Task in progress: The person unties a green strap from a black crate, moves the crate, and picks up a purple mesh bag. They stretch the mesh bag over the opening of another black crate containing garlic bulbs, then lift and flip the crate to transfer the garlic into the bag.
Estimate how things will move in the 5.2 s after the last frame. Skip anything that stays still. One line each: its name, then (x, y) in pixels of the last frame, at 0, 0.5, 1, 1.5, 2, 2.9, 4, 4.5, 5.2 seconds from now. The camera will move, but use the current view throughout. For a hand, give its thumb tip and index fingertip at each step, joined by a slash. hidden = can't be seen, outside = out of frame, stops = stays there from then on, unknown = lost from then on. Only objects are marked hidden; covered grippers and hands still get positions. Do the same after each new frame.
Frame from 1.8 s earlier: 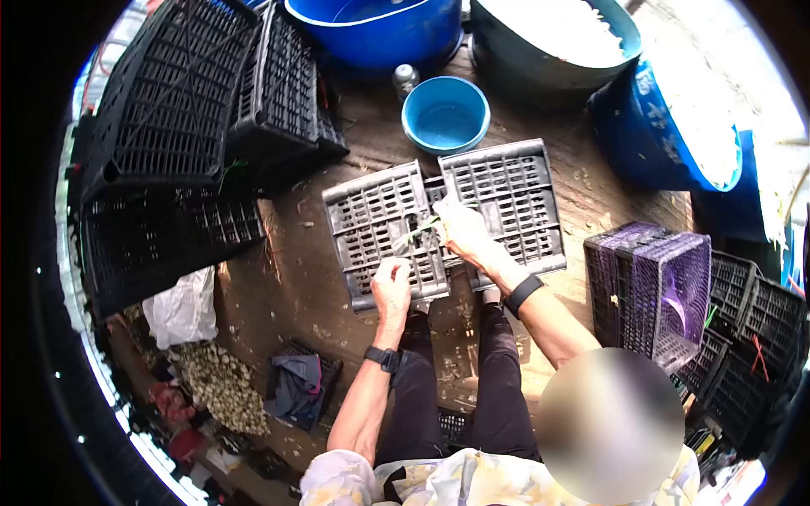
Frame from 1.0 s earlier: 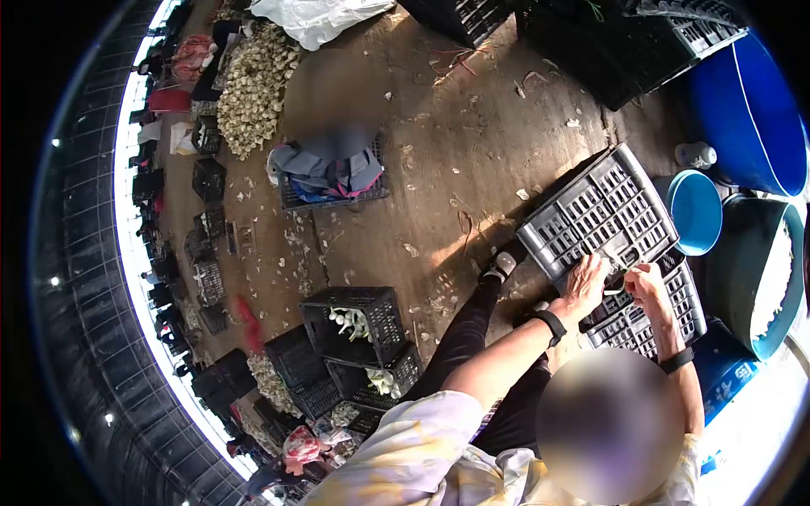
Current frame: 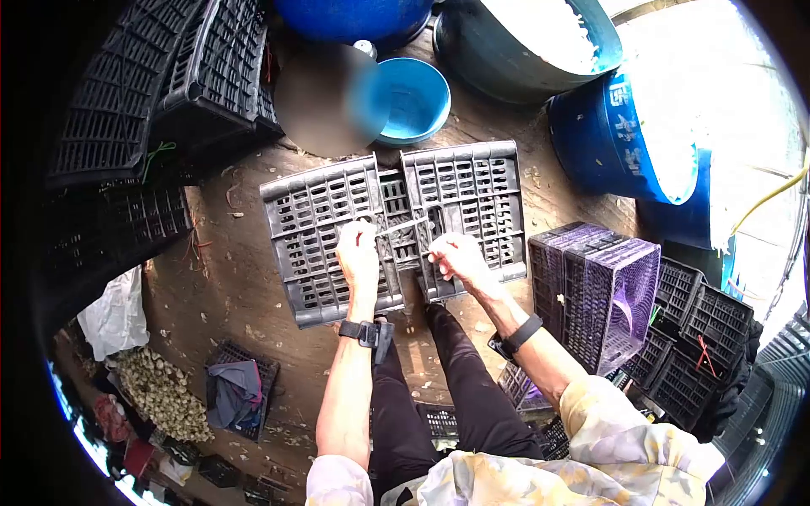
black plastic crate: (466, 215) (466, 215) (466, 215) (466, 215) (466, 215) (466, 215) (246, 274) (241, 270) (251, 269)
black plastic crate: (329, 240) (329, 240) (329, 240) (329, 240) (329, 240) (329, 240) hidden hidden (314, 219)
green strap: (402, 226) (384, 227) (380, 228) (381, 241) (392, 233) (308, 313) hidden hidden hidden
left hand: (369, 229)/(371, 231) (372, 230)/(373, 232) (348, 239)/(354, 245) (359, 266)/(368, 269) (389, 253)/(386, 253) (307, 326)/(303, 321) (181, 325)/(190, 318) (182, 315)/(175, 310) (208, 305)/(194, 299)
right hand: (435, 245)/(432, 252) (387, 207)/(381, 210) (395, 221)/(397, 225) (400, 221)/(398, 226) (405, 202)/(399, 198) (471, 248)/(470, 238) (221, 363)/(210, 340) (316, 296)/(311, 286) (315, 254)/(316, 260)

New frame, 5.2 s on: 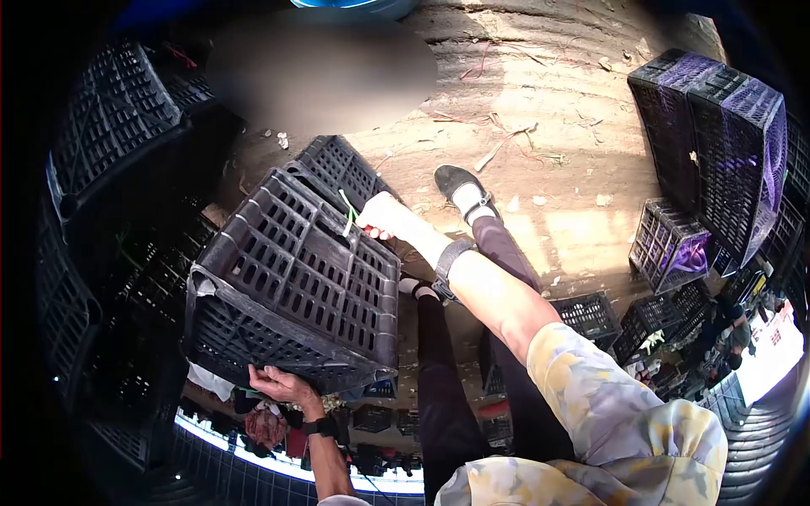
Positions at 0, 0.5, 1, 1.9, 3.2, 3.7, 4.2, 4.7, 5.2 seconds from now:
black plastic crate: (294, 285) (292, 282) (291, 284) (271, 314) (271, 314) (270, 327) outside (581, 466) (596, 457)
black plastic crate: (339, 171) (339, 172) (337, 171) hidden hidden hidden (333, 203) stops
green strap: hidden (248, 388) (241, 384) (242, 398) (307, 448) hidden hidden hidden hidden
green strap: (349, 213) (353, 210) (364, 217) (433, 313) (312, 450) hidden hidden hidden hidden
left hand: (265, 368)/(251, 366) (264, 367)/(252, 365) (264, 366)/(251, 364) (244, 395)/(238, 386) (277, 422)/(276, 411) (261, 466)/(243, 452) outside outside outside
right hand: (359, 223)/(365, 231) (363, 230)/(367, 237) (354, 210)/(354, 212) (439, 437)/(440, 442) (248, 430)/(240, 425) (375, 318)/(390, 288) outside (605, 483)/(631, 456) (611, 500)/(613, 493)

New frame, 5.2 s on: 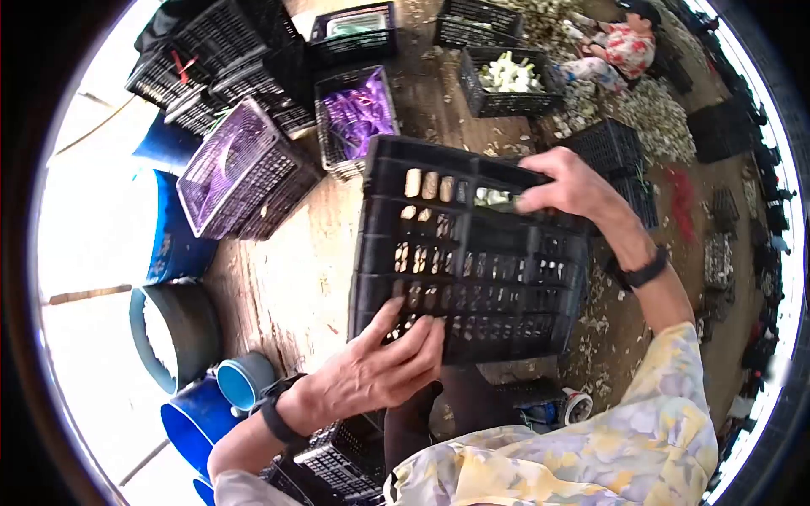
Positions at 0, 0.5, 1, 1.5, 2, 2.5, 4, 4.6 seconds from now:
black plastic crate: (471, 253) (512, 179) (525, 172) stops
purple mesh bag: hidden hidden hidden hidden hidden hidden (443, 176) (674, 298)
left hand: (415, 365)/(431, 342) (361, 440)/(358, 435) (373, 476)/(376, 474) (374, 482)/(378, 481) (276, 411)/(281, 414) (290, 131)/(293, 134) (491, 138)/(489, 141) (684, 300)/(664, 295)
right hand: (522, 210)/(522, 196) (524, 228)/(528, 219) (462, 248)/(464, 252) (422, 356)/(427, 354) (368, 169)/(374, 170) (369, 134)/(371, 137) (350, 298)/(352, 300) (620, 372)/(631, 376)

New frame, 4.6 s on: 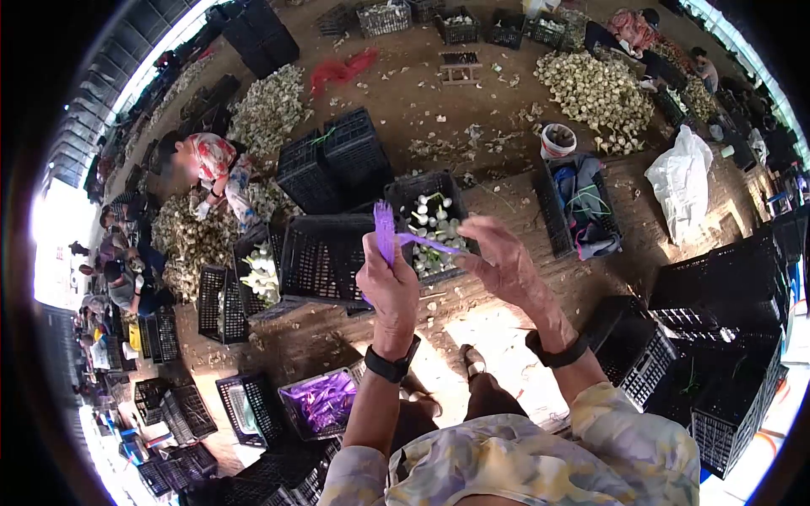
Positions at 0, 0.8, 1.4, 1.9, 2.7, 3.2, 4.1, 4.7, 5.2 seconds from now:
purple mesh bag: (390, 240) (308, 191) (314, 174) (303, 142) (269, 178) (254, 148) (298, 253) (292, 259) (288, 259)
left hand: (388, 235)/(392, 245) (301, 189)/(307, 187) (273, 146)/(302, 153) (327, 157)/(336, 180) (214, 210)/(217, 210) (174, 202)/(174, 213) (273, 312)/(283, 318) (269, 301)/(281, 311) (282, 309)/(292, 312)
right hand: (462, 265)/(468, 242) (324, 191)/(313, 176) (298, 170)/(300, 167) (297, 120)/(293, 126) (285, 128)/(290, 129) (299, 71)/(303, 80) (301, 197)/(315, 192) (282, 215)/(296, 210) (287, 209)/(301, 205)

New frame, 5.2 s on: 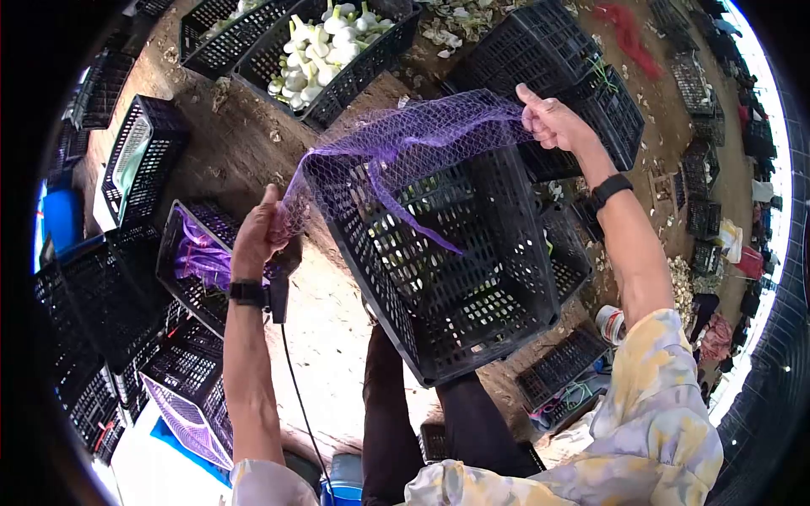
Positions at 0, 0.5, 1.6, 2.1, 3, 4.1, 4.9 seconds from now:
black plastic crate: (430, 240) (430, 240) (430, 240) (430, 240) (430, 240) (458, 225) (451, 219)
purple mesh bag: (399, 145) (390, 143) (455, 191) (466, 225) (468, 247) (491, 239) (477, 239)
left hand: (280, 190)/(291, 213) (255, 185)/(260, 184) (337, 357)/(347, 367) (420, 387)/(426, 391) (411, 385)/(414, 390) (382, 146)/(393, 151) (382, 112)/(383, 109)
right hand: (517, 92)/(536, 123) (543, 106)/(540, 116) (599, 214)/(592, 231) (585, 189)/(582, 199) (582, 311)/(579, 321) (580, 145)/(572, 152) (561, 112)/(557, 109)

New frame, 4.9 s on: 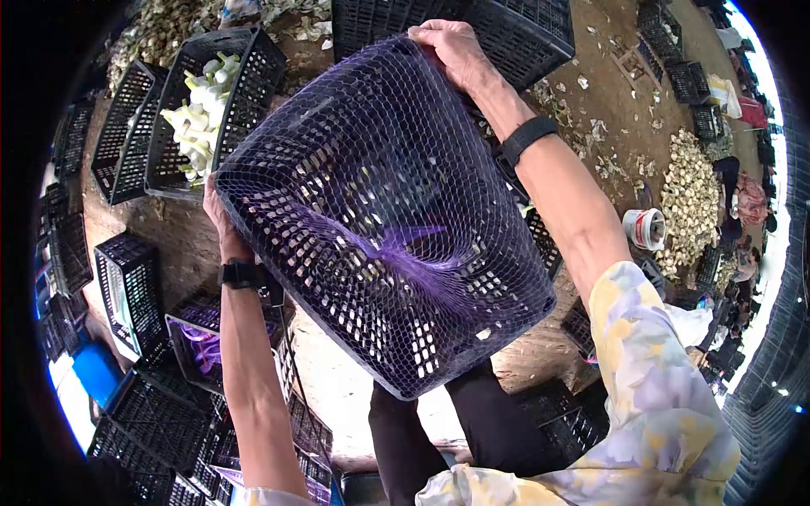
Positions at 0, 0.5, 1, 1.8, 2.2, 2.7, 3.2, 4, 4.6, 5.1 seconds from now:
black plastic crate: (386, 215) (384, 217) (388, 222) (400, 238) (400, 248) (355, 324) outside outside outside hidden
purple mesh bag: (392, 240) (396, 232) (395, 228) (429, 250) (409, 285) (332, 401) outside outside outside hidden
left hand: (230, 171)/(233, 165) (227, 180)/(239, 169) (241, 185)/(257, 174) (385, 367)/(388, 352) (366, 378)/(365, 371) (348, 495)/(351, 477) outside outside outside outside
right hand: (414, 35)/(409, 35) (407, 75)/(406, 81) (412, 80)/(418, 92) (541, 281)/(536, 270) (560, 246)/(545, 231) (478, 355)/(470, 333) outside outside/(456, 505) (513, 501)/(513, 496) outside

